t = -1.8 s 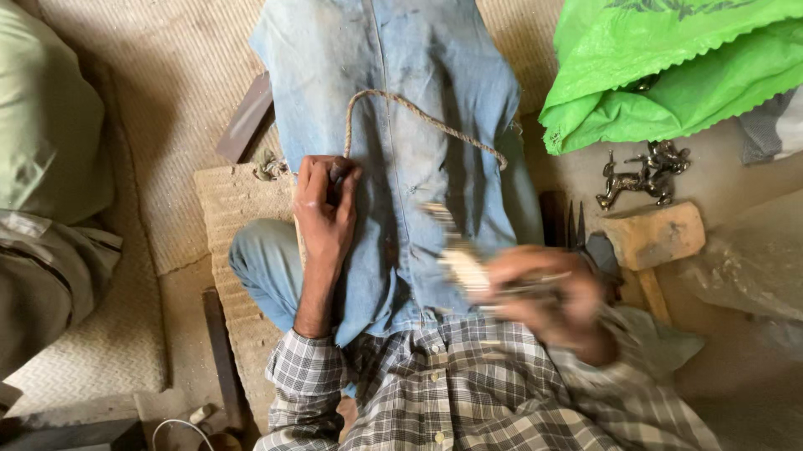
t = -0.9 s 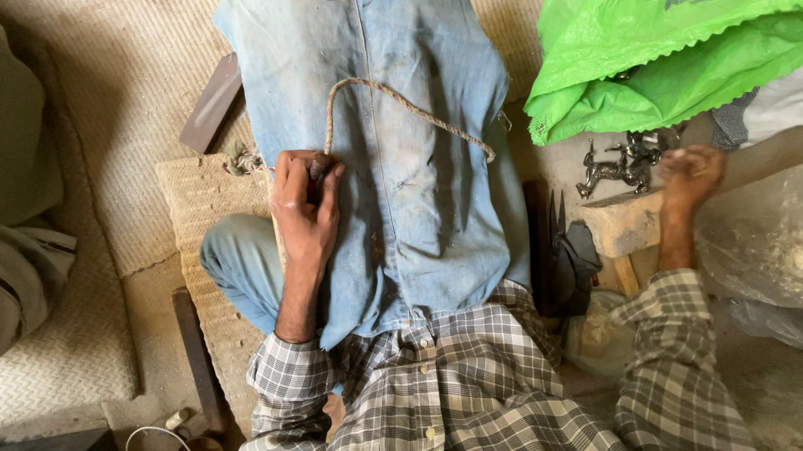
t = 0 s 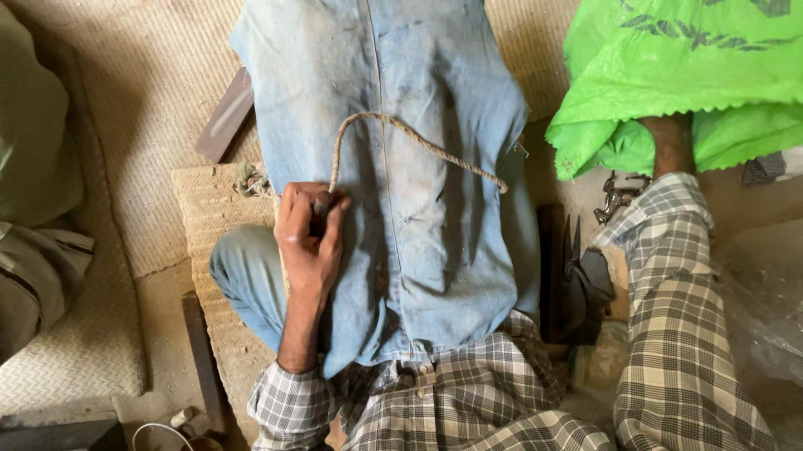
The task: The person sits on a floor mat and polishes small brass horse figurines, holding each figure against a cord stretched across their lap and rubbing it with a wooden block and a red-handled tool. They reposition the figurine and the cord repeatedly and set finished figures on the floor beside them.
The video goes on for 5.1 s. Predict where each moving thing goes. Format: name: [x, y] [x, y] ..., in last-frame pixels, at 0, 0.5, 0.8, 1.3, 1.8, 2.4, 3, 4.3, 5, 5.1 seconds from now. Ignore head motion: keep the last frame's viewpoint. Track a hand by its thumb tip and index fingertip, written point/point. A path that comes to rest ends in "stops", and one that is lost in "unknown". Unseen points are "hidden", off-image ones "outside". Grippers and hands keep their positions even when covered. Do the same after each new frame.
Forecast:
brass horse figurine: hidden hidden [697, 124] [619, 220] [447, 253] [408, 253] [406, 240] [403, 244] [401, 238] [402, 237]
knotted cord: [383, 118] [382, 117] [381, 116] [383, 117] [376, 115] [387, 151] [414, 263] [423, 247] [423, 250] [427, 257]
red-handled metal tool: [320, 210] [321, 210] [323, 210] [322, 206] [326, 211] [345, 240] [360, 305] [390, 311] stops
left hand: [342, 203]/[328, 207] [343, 202]/[329, 204] [344, 203]/[329, 203] [343, 201]/[331, 202] [341, 202]/[336, 199] [355, 241]/[353, 228] [365, 305]/[366, 297] [376, 319]/[385, 296] [382, 311]/[390, 293] [382, 311]/[391, 297]
right hand: [608, 69]/[632, 34] [641, 49]/[643, 38] [729, 61]/[699, 60] [640, 238]/[627, 228] [491, 289]/[469, 273] [424, 311]/[422, 262] [425, 302]/[424, 259] [516, 146]/[522, 110] [532, 184]/[523, 180] [540, 211]/[532, 208]

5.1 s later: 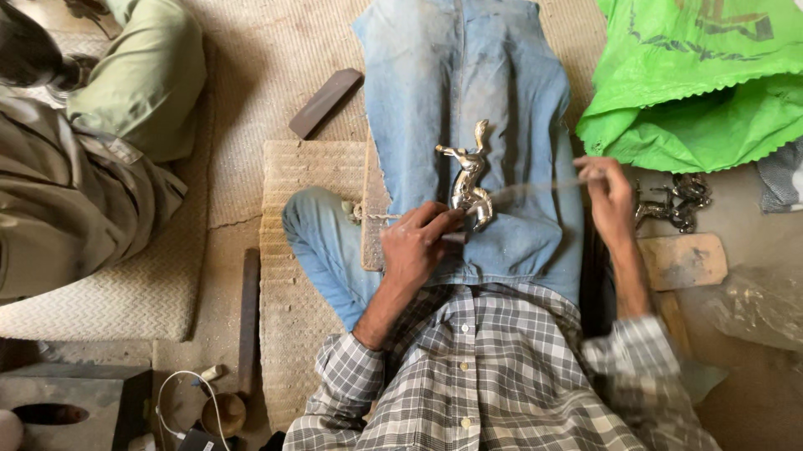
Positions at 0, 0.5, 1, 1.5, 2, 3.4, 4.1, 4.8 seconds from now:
brass horse figurine: [468, 179] [476, 170] [480, 164] [477, 174] [482, 158] stops
knotted cord: [487, 198] [488, 214] [493, 194] [486, 198] [452, 187] [485, 104] [431, 209] [503, 149]
red-handled metal tool: [450, 236] [452, 243] [449, 226] [447, 235] [383, 203] hidden [388, 189] [454, 142]
left hand: [445, 237]/[460, 215] [445, 239]/[463, 208] [440, 228]/[453, 196] [434, 239]/[449, 204] [396, 201]/[390, 191] [279, 224]/[270, 208] [389, 212]/[397, 214] [466, 204]/[474, 163]
right hand: [582, 171]/[575, 169] [548, 206]/[532, 193] [546, 207]/[539, 194] [509, 204]/[498, 185] [518, 183]/[504, 172] [597, 78]/[593, 80] [459, 198]/[451, 187] [513, 160]/[519, 154]

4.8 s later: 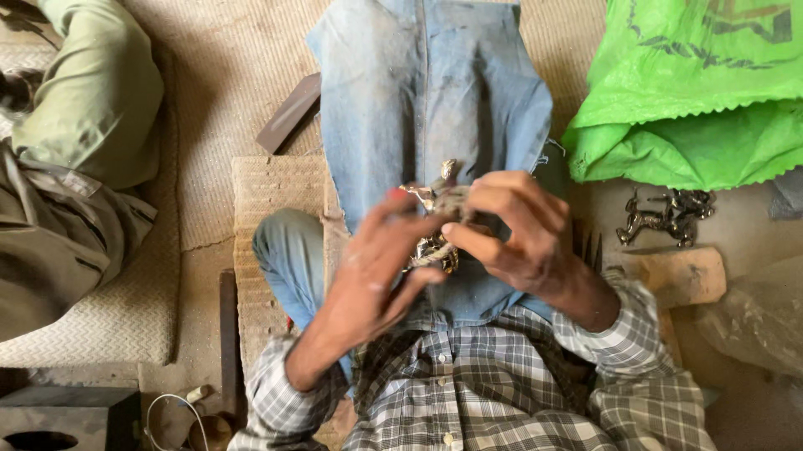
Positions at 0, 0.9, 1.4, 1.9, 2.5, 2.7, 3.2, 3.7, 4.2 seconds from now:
knotted cord: [452, 207] [439, 229] [450, 256] [452, 236] [462, 285] [471, 235] [477, 283] [461, 251] [461, 276]
red-handled metal tool: [398, 197] [399, 267] [409, 275] [430, 281] [423, 308] [407, 282] hidden hidden hidden
left hand: [415, 265]/[421, 222] [380, 243]/[394, 270] [399, 237]/[439, 234] [431, 262]/[460, 259] [412, 295]/[437, 311] [387, 263]/[419, 277] [478, 321]/[462, 298] [460, 266]/[440, 260] [446, 256]/[455, 249]
right hand: [463, 221]/[466, 219] [484, 216]/[506, 212] [447, 297]/[467, 295] [470, 252]/[479, 220] [487, 263]/[487, 239] [503, 244]/[519, 243] [483, 285]/[490, 250] [472, 268]/[472, 244] [478, 283]/[486, 265]

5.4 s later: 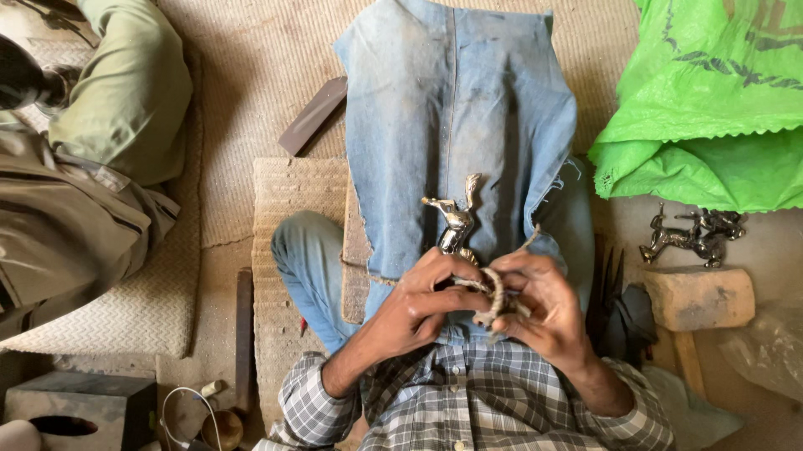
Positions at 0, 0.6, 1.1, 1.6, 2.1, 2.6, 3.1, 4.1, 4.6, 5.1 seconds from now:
knotted cord: [492, 294] [491, 301] [499, 301] [493, 286] [492, 290] [494, 282] [478, 238] [463, 240] [383, 241] [383, 241]
red-handled metal tool: hidden hidden hidden hidden hidden hidden [348, 233] [337, 232] [291, 314] [250, 287]
left hand: [448, 299]/[483, 301] [463, 300]/[454, 269] [456, 307]/[452, 293] [448, 257]/[434, 254] [444, 259]/[427, 256] [436, 273]/[424, 253] [371, 254]/[369, 237] [357, 249]/[357, 228] [299, 315]/[289, 304] [263, 288]/[261, 286]
right hand: [496, 323]/[500, 279] [486, 327]/[475, 286] [494, 325]/[487, 308] [476, 304]/[486, 287] [476, 303]/[491, 285] [528, 311]/[538, 307] [599, 160]/[620, 139] [580, 224]/[581, 203] [596, 293]/[597, 259] [595, 292]/[617, 263]

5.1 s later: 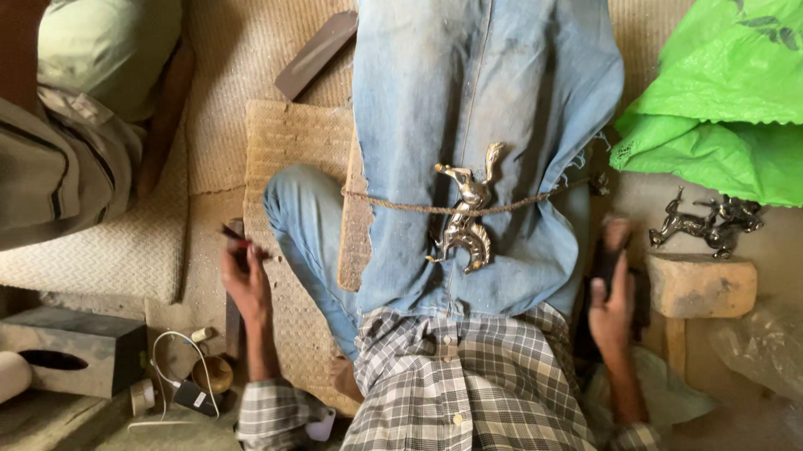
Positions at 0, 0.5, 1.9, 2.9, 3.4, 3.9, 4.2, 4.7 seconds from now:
red-handled metal tool: [241, 241] [468, 217] [506, 238] [500, 238] [510, 248] [506, 246] [514, 246] [501, 240]
long dark wooden block: [610, 257] [667, 304] [730, 343] [619, 245] [711, 246] [618, 254] [664, 246] [617, 246]
left hand: [254, 242]/[252, 240] [475, 236]/[482, 198] [495, 253]/[526, 221] [496, 255]/[528, 221] [499, 263]/[536, 232] [498, 262]/[537, 229] [500, 263]/[540, 231] [498, 252]/[528, 224]
right hand: [598, 273]/[625, 246] [628, 322]/[643, 274] [663, 323]/[695, 316] [651, 292]/[688, 236] [656, 291]/[702, 244] [660, 297]/[682, 236] [657, 292]/[682, 257] [636, 294]/[661, 244]

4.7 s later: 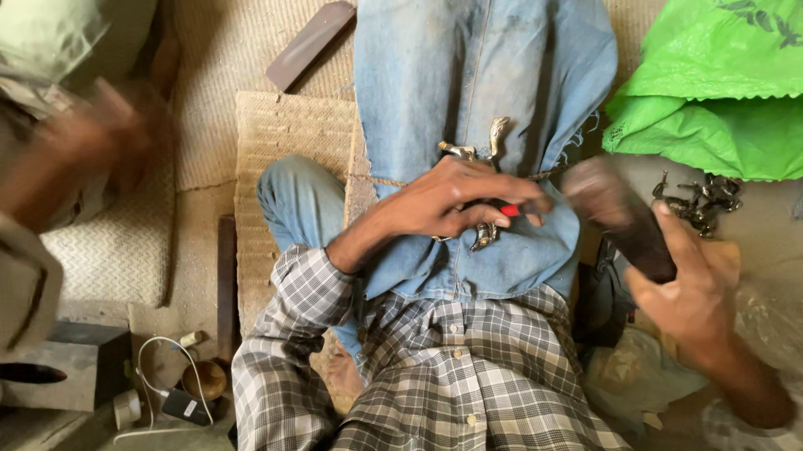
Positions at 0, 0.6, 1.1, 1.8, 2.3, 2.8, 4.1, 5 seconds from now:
red-handled metal tool: [517, 209] [524, 183] [524, 179] [526, 183] [530, 184] [530, 184] [529, 182] [523, 191]
long dark wooden block: [621, 219] [675, 216] [661, 205] [671, 175] [654, 200] [709, 160] [634, 173] [609, 206]
left hand: [513, 222]/[544, 191] [510, 202]/[546, 154] [507, 202]/[540, 154] [510, 203]/[542, 161] [517, 205]/[551, 164] [519, 208]/[550, 163] [516, 206]/[554, 160] [505, 206]/[544, 169]
right hand: [642, 265]/[669, 210] [590, 267]/[631, 242] [614, 252]/[660, 223] [631, 229]/[672, 190] [637, 244]/[659, 205] [633, 229]/[664, 191] [642, 230]/[653, 175] [648, 246]/[662, 183]

